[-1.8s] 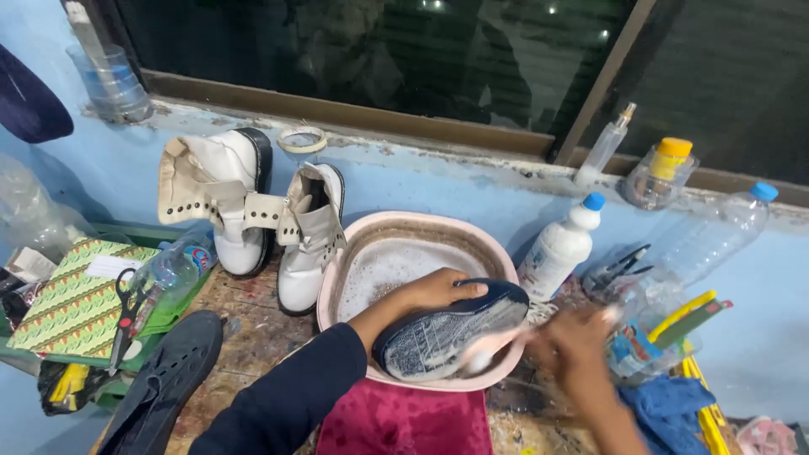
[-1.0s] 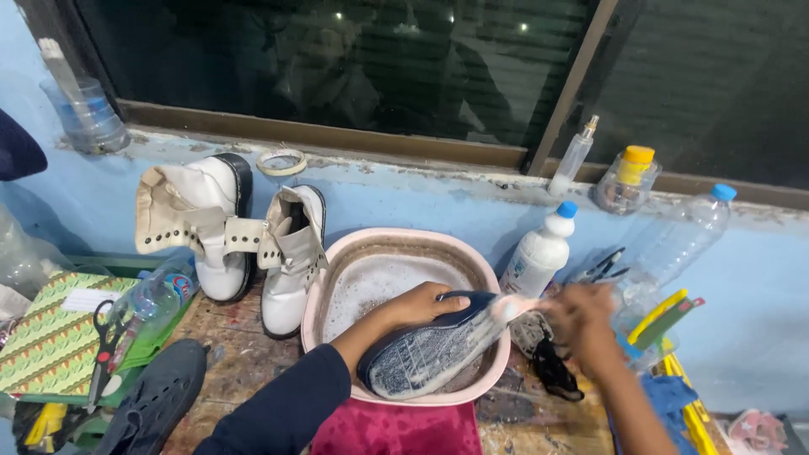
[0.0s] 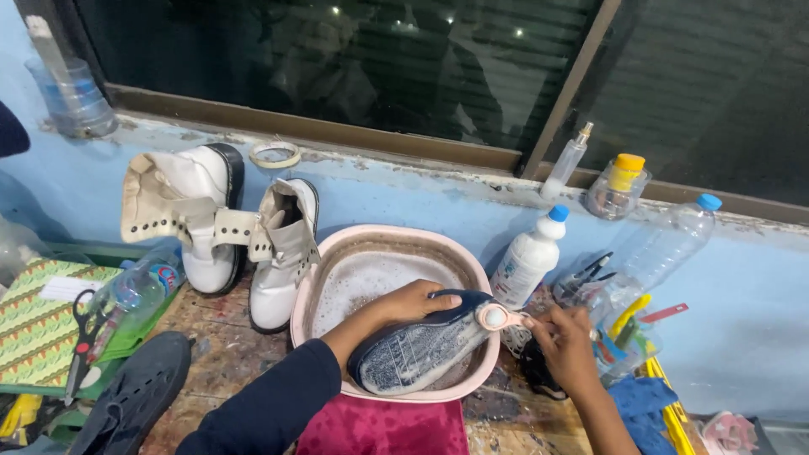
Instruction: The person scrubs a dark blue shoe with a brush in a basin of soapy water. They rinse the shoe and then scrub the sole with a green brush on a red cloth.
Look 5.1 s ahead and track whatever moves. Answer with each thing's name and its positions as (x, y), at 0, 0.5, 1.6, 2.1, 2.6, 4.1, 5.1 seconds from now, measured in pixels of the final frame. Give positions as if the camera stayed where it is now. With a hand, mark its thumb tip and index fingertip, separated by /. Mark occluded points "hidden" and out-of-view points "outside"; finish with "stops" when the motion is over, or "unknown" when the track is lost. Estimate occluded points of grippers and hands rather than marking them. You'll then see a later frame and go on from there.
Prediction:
pink long-handled brush: (533, 321) (523, 311) (538, 338) (518, 321) (517, 323) (546, 352) (681, 316)
left hand: (461, 301)/(454, 312) (466, 302)/(447, 318) (448, 280)/(451, 286) (448, 276)/(439, 295) (448, 274)/(436, 296) (452, 274)/(443, 293) (453, 285)/(445, 302)
right hand: (527, 325)/(534, 329) (510, 302)/(533, 308) (525, 346)/(538, 341) (494, 322)/(494, 320) (489, 329)/(493, 325) (540, 353)/(540, 348) (678, 339)/(662, 321)

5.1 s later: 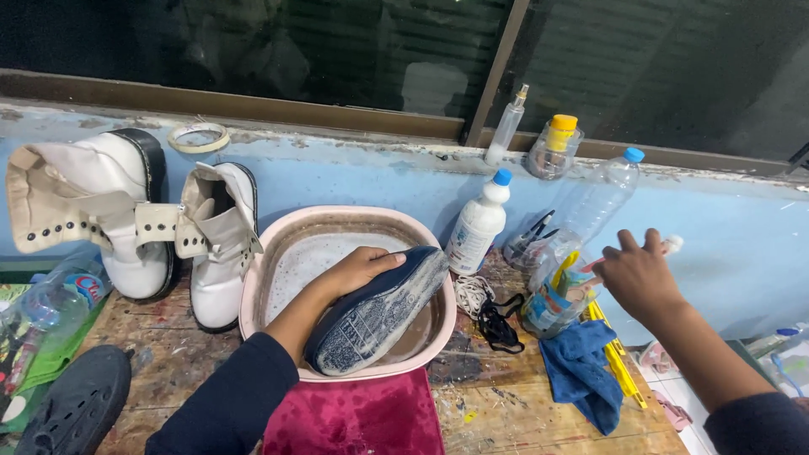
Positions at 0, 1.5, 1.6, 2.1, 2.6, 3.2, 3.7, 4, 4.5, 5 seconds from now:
pink long-handled brush: (614, 263) (614, 276) (627, 274) (659, 243) (491, 278) (469, 287) (426, 316) (416, 326) (424, 304) (429, 295)
right hand: (613, 283)/(598, 269) (610, 287)/(603, 278) (622, 283)/(629, 273) (663, 232)/(684, 247) (484, 278)/(496, 280) (464, 288)/(474, 289) (418, 328)/(426, 318) (403, 337)/(421, 335) (410, 308)/(427, 316) (418, 297)/(434, 302)

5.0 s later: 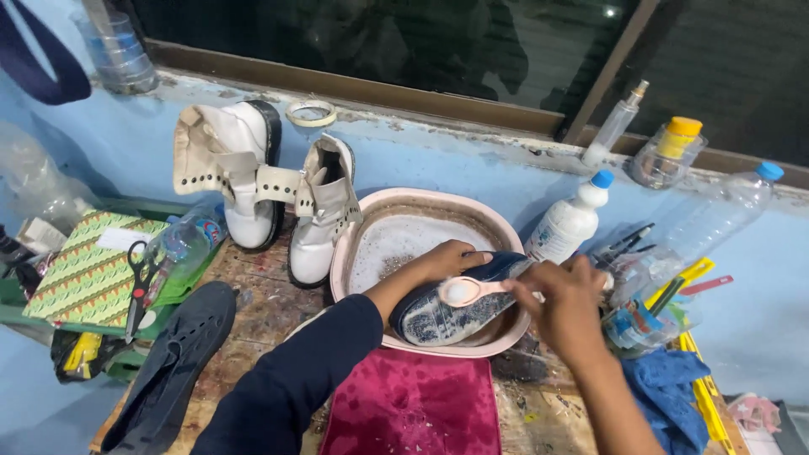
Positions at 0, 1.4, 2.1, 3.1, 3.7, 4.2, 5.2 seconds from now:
pink long-handled brush: (518, 286) (518, 319) (467, 326) (516, 299) (499, 312) (542, 298) (549, 287)
right hand: (507, 285)/(522, 293) (505, 328)/(516, 321) (455, 327)/(484, 330) (507, 297)/(521, 307) (490, 311)/(507, 311) (532, 298)/(542, 300) (549, 288)/(549, 294)

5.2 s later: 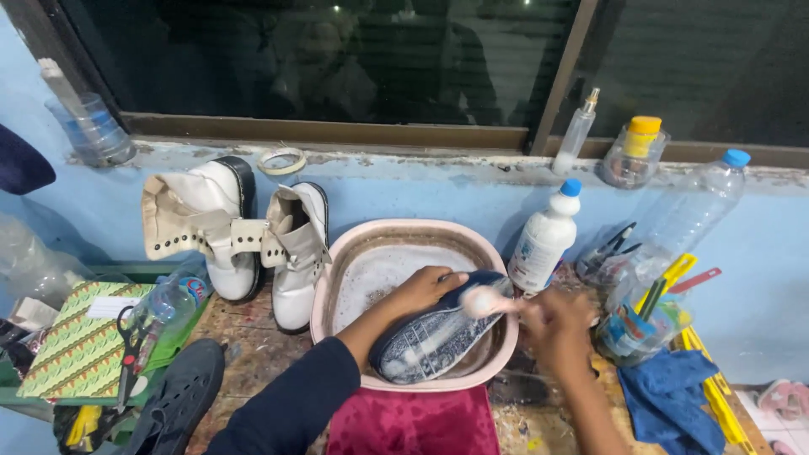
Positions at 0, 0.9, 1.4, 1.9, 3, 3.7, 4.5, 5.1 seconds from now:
dark blue shoe: (440, 329) (439, 330) (442, 330) (441, 331) (436, 329) (432, 337) (396, 265) (396, 241)
pink long-handled brush: (526, 307) (522, 319) (523, 313) (521, 305) (532, 285) (546, 312) (505, 316) (491, 310)
left hand: (468, 278)/(447, 294) (468, 282)/(463, 298) (472, 283)/(461, 299) (470, 284)/(459, 298) (465, 280)/(458, 296) (461, 290)/(463, 304) (388, 217)/(397, 217) (366, 210)/(373, 232)
right hand: (526, 308)/(527, 314) (513, 319)/(531, 330) (514, 311)/(526, 320) (514, 310)/(522, 308) (520, 282)/(532, 289) (543, 310)/(547, 313) (498, 324)/(499, 313) (485, 312)/(490, 310)

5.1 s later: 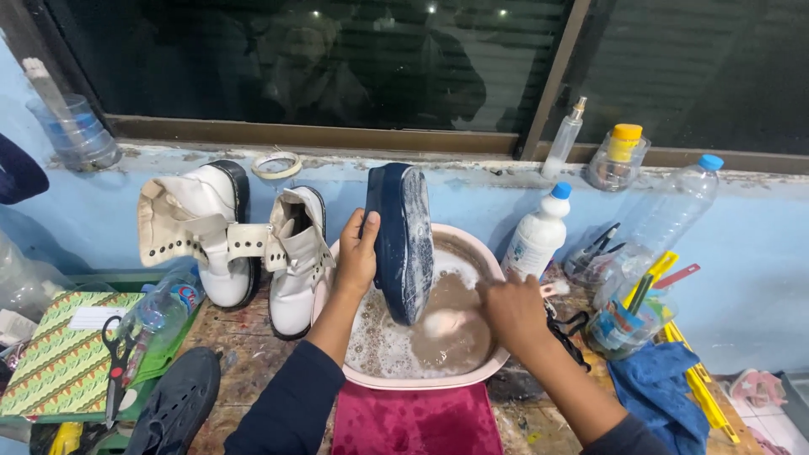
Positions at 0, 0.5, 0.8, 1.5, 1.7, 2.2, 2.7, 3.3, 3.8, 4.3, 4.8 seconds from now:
pink long-handled brush: (490, 307) (504, 308) (524, 316) (534, 312) (523, 312) (486, 315) (479, 313) (521, 290) (533, 294) (524, 308) (534, 339)
right hand: (486, 309)/(490, 308) (496, 313)/(499, 304) (525, 318)/(523, 315) (540, 323)/(532, 308) (526, 323)/(516, 318) (502, 318)/(499, 309) (479, 319)/(472, 303) (536, 293)/(531, 292) (555, 304)/(549, 300) (541, 313)/(537, 312) (568, 350)/(556, 336)

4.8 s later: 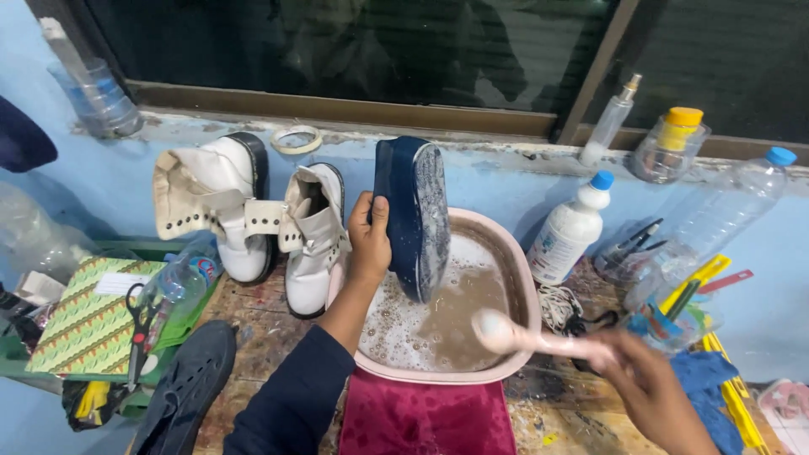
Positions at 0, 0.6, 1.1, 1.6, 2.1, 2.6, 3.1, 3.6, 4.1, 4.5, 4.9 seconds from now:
pink long-handled brush: (556, 344) (497, 438) stops
left hand: (379, 199)/(380, 221) (392, 203)/(397, 216) (398, 202)/(409, 204) (389, 197)/(404, 205) (393, 197)/(408, 210) (382, 191)/(398, 205) (389, 196)/(403, 208) (390, 197)/(405, 208) (379, 191)/(390, 205) (373, 190)/(386, 205) (371, 190)/(382, 204)
right hand: (593, 358)/(580, 342) (462, 323)/(459, 331) (481, 212)/(468, 227) (493, 222)/(481, 216) (484, 176)/(471, 195) (481, 250)/(479, 242) (481, 175)/(472, 198) (483, 158)/(476, 171) (461, 224)/(462, 247) (473, 251)/(467, 263) (469, 269)/(466, 286)

